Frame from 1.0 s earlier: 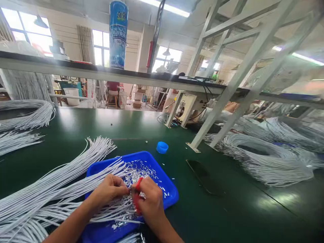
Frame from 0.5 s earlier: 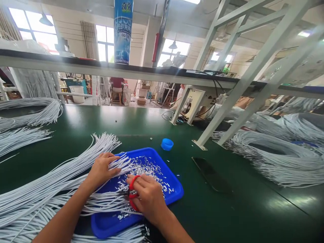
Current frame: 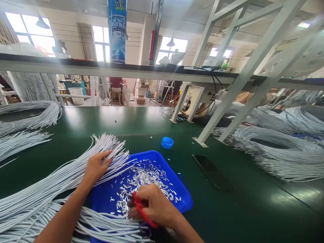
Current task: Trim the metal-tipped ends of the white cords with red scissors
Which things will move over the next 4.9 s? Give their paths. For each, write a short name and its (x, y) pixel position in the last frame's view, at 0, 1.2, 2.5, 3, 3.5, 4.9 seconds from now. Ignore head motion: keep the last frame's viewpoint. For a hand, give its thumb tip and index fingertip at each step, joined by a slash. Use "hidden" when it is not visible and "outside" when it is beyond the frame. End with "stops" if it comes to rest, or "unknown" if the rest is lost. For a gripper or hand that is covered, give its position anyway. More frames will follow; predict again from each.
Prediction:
red scissors: (141, 209) (154, 180) (142, 186) (148, 182) (159, 176) (135, 185)
small bunch of white cords: (105, 164) (119, 173) (118, 174) (121, 173) (123, 171) (115, 171)
left hand: (112, 158)/(112, 151) (135, 177)/(134, 167) (133, 171)/(132, 179) unknown
right hand: (129, 213)/(142, 217) (144, 177)/(144, 183) (135, 186)/(145, 193) (137, 177)/(135, 178) (144, 169)/(142, 171) (129, 183)/(137, 191)

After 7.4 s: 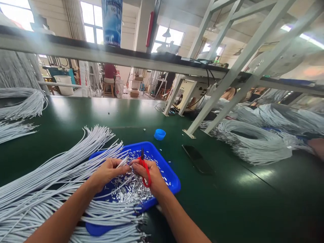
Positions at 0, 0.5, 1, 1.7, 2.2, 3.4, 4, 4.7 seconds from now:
red scissors: (144, 168) (145, 170) (144, 168) (144, 167) (139, 176) (143, 170) (150, 165) (139, 177)
small bunch of white cords: (116, 169) (117, 170) (115, 170) (113, 169) (112, 165) (113, 165) (115, 167) (111, 163)
left hand: (130, 167)/(127, 174) (133, 174)/(129, 175) (132, 172)/(131, 173) (127, 168)/(126, 168) (126, 164)/(124, 162) (127, 162)/(126, 167) (129, 165)/(128, 170) (127, 162)/(124, 163)

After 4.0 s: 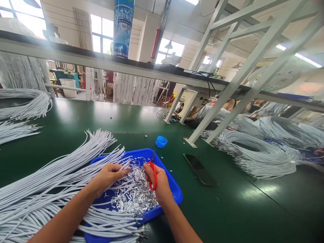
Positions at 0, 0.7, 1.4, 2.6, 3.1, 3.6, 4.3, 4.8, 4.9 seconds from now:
red scissors: (152, 172) (141, 184) (137, 183) (142, 175) (139, 183) (138, 183) (144, 175) (144, 177) (134, 183)
left hand: (132, 171)/(130, 176) (130, 167)/(126, 169) (128, 167)/(124, 175) (129, 174)/(128, 170) (127, 167)/(125, 170) (126, 165)/(124, 170) (131, 174)/(125, 178) (133, 175)/(128, 182) (133, 175)/(127, 183)
right hand: (143, 164)/(144, 172) (133, 181)/(144, 188) (128, 180)/(138, 189) (135, 174)/(136, 173) (130, 180)/(138, 188) (130, 180)/(140, 189) (134, 171)/(132, 174) (136, 171)/(137, 180) (134, 175)/(136, 181)

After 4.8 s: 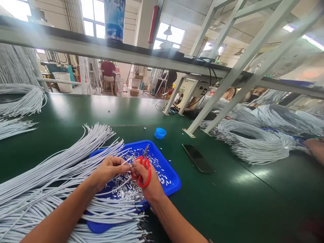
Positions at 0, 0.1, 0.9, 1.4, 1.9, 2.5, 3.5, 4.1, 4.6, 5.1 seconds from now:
red scissors: (143, 168) (134, 174) (148, 165) (145, 167) (140, 173) (141, 170) (148, 167) (148, 167) (135, 171) (143, 167)
left hand: (132, 167)/(127, 173) (132, 167)/(126, 174) (131, 160)/(129, 169) (133, 161)/(130, 161) (129, 159)/(129, 160) (129, 159)/(127, 166) (135, 169)/(131, 174) (135, 170)/(131, 170) (135, 171)/(130, 172) (134, 169)/(128, 174)
right hand: (135, 163)/(136, 171) (133, 166)/(135, 172) (136, 163)/(135, 161) (136, 164)/(137, 168) (132, 170)/(146, 177) (132, 170)/(143, 177) (138, 166)/(138, 173) (136, 166)/(136, 167) (136, 168)/(138, 176) (143, 161)/(143, 168)

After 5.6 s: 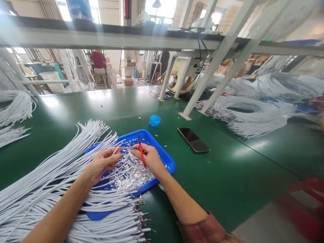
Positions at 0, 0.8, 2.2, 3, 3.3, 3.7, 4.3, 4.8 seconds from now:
red scissors: (141, 151) (137, 161) (137, 160) (145, 153) (139, 158) (146, 151) (139, 156) (138, 158)
small bunch of white cords: (112, 155) (109, 154) (108, 157) (112, 161) (115, 161) (118, 165) (116, 159) (113, 160)
left hand: (122, 155)/(123, 151) (118, 151)/(119, 149) (118, 152)/(119, 156) (122, 156)/(124, 162) (124, 158)/(124, 164) (129, 169)/(126, 170) (125, 158)/(121, 164) (126, 159)/(122, 161)
right hand: (132, 151)/(132, 151) (129, 160)/(140, 166) (127, 161)/(131, 162) (134, 148)/(138, 155) (126, 154)/(126, 158) (135, 148)/(136, 152) (129, 155)/(126, 156) (127, 155)/(126, 157)

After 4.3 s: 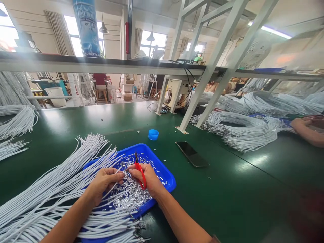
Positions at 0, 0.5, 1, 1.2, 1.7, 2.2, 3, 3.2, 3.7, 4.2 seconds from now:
red scissors: (139, 171) (138, 173) (137, 175) (135, 176) (130, 175) (134, 175) (144, 166) (143, 168) (134, 174) (129, 180)
small bunch of white cords: (115, 175) (113, 175) (112, 175) (112, 175) (107, 171) (109, 172) (114, 223) (107, 224) hidden hidden
left hand: (125, 173)/(121, 180) (126, 175)/(122, 176) (125, 174)/(120, 176) (124, 174)/(120, 176) (118, 169)/(114, 170) (119, 171)/(116, 174) (107, 227)/(107, 216) (115, 197)/(119, 201) (118, 166)/(117, 167) (114, 166)/(113, 168)
right hand: (129, 170)/(126, 171) (127, 170)/(126, 173) (126, 172)/(127, 175) (123, 173)/(124, 177) (130, 173)/(131, 171) (132, 168)/(139, 178) (140, 161)/(148, 171) (138, 162)/(147, 174) (127, 171)/(132, 174) (122, 177)/(133, 184)

